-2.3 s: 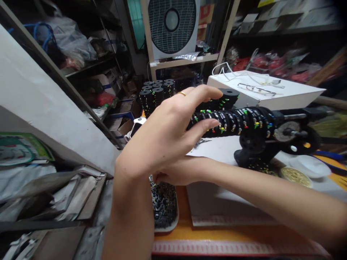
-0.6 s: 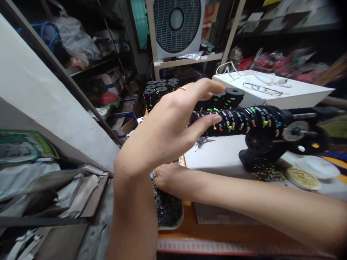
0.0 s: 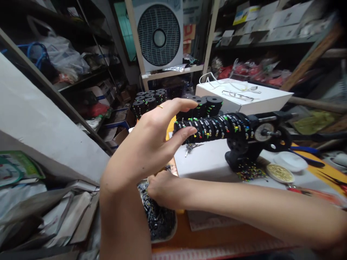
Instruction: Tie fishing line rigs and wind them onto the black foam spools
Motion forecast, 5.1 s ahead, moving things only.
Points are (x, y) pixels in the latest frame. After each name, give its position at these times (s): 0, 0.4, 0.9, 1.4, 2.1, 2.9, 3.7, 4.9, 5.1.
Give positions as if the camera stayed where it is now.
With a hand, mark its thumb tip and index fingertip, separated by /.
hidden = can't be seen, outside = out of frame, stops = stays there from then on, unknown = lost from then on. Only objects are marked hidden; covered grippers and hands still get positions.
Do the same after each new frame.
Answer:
black foam spool with line and colored pins: (213, 129) (219, 126) (219, 125) (224, 124) (220, 124) (219, 125) (217, 127) (214, 127) (219, 126)
left hand: (190, 129)/(202, 107) (194, 128)/(200, 107) (195, 128)/(202, 107) (228, 141)/(233, 107) (231, 134)/(231, 115) (227, 134)/(225, 107) (229, 136)/(230, 116) stops
right hand: (159, 194)/(158, 196) (150, 194)/(149, 196) (182, 176)/(177, 179) (261, 150)/(262, 146) (256, 128)/(260, 120) (256, 128)/(250, 129) (250, 137)/(244, 138) (241, 145)/(237, 140) (254, 151)/(253, 137)

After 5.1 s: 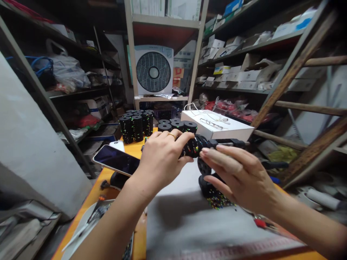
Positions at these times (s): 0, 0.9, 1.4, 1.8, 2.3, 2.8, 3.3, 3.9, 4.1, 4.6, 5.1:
right hand: (212, 173)/(206, 157) (241, 207)/(240, 212) (230, 172)/(227, 168) (217, 154)/(210, 152) (219, 151)/(218, 146) (214, 152)/(211, 153) (210, 160)/(211, 164) (209, 163)/(205, 163) (208, 152)/(212, 152) (202, 151)/(209, 155) (222, 178)/(221, 181)

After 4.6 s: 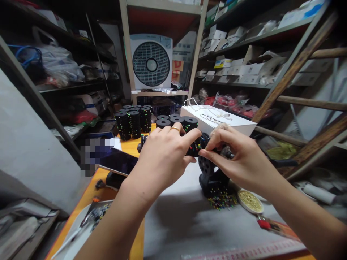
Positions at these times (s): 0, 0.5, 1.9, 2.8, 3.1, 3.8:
black foam spool with line and colored pins: (180, 144) (182, 145) (177, 145) (171, 147) (169, 147) (167, 147)
left hand: (191, 156)/(195, 138) (190, 156)/(195, 135) (154, 165)/(165, 129) (155, 162)/(167, 135) stops
right hand: (203, 149)/(212, 153) (226, 179)/(225, 182) (231, 207)/(225, 202) (177, 138)/(169, 139) (179, 142)/(169, 147) (180, 153)/(171, 163)

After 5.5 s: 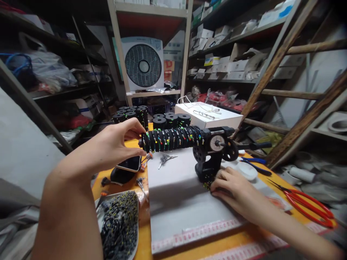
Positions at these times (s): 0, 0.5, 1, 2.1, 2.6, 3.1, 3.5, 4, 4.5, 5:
black foam spool with line and colored pins: (173, 139) (172, 139) (172, 139) (171, 140) (164, 141) (162, 141) (163, 142) (165, 140) stops
right hand: (217, 187)/(215, 194) (212, 189)/(210, 193) (208, 190)/(206, 195) (191, 179)/(188, 183) (151, 136)/(146, 137) (151, 139)/(142, 140) (152, 138)/(145, 142) (150, 141)/(137, 142) (150, 143)/(138, 145) (153, 143)/(146, 153)

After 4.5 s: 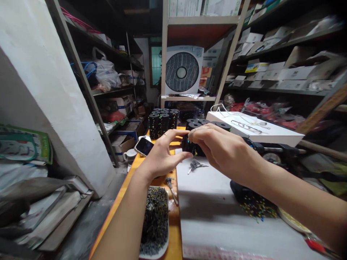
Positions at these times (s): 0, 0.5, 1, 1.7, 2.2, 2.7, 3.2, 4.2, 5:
black foam spool with line and colored pins: (211, 145) (212, 145) (211, 146) (212, 146) (219, 146) (220, 145) (225, 145) (221, 144) (221, 145)
left hand: (191, 155)/(192, 136) (192, 155)/(191, 133) (192, 155)/(191, 135) (192, 155)/(192, 135) (193, 154)/(192, 131) (194, 157)/(194, 131) (210, 163)/(210, 126) (221, 159)/(221, 133) (226, 155)/(223, 136)
right hand: (201, 145)/(191, 144) (204, 145)/(197, 153) (196, 151)/(192, 156) (201, 152)/(189, 150) (232, 201)/(225, 198) (231, 202)/(225, 198) (228, 201)/(221, 200) (219, 198)/(214, 202) (239, 141)/(236, 142)

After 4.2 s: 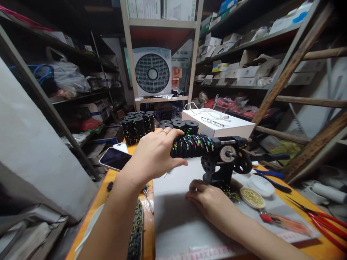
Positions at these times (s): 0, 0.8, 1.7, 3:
right hand: (191, 196)/(187, 202) (193, 142)/(191, 144) (194, 142)/(191, 144) (194, 148)/(188, 150)

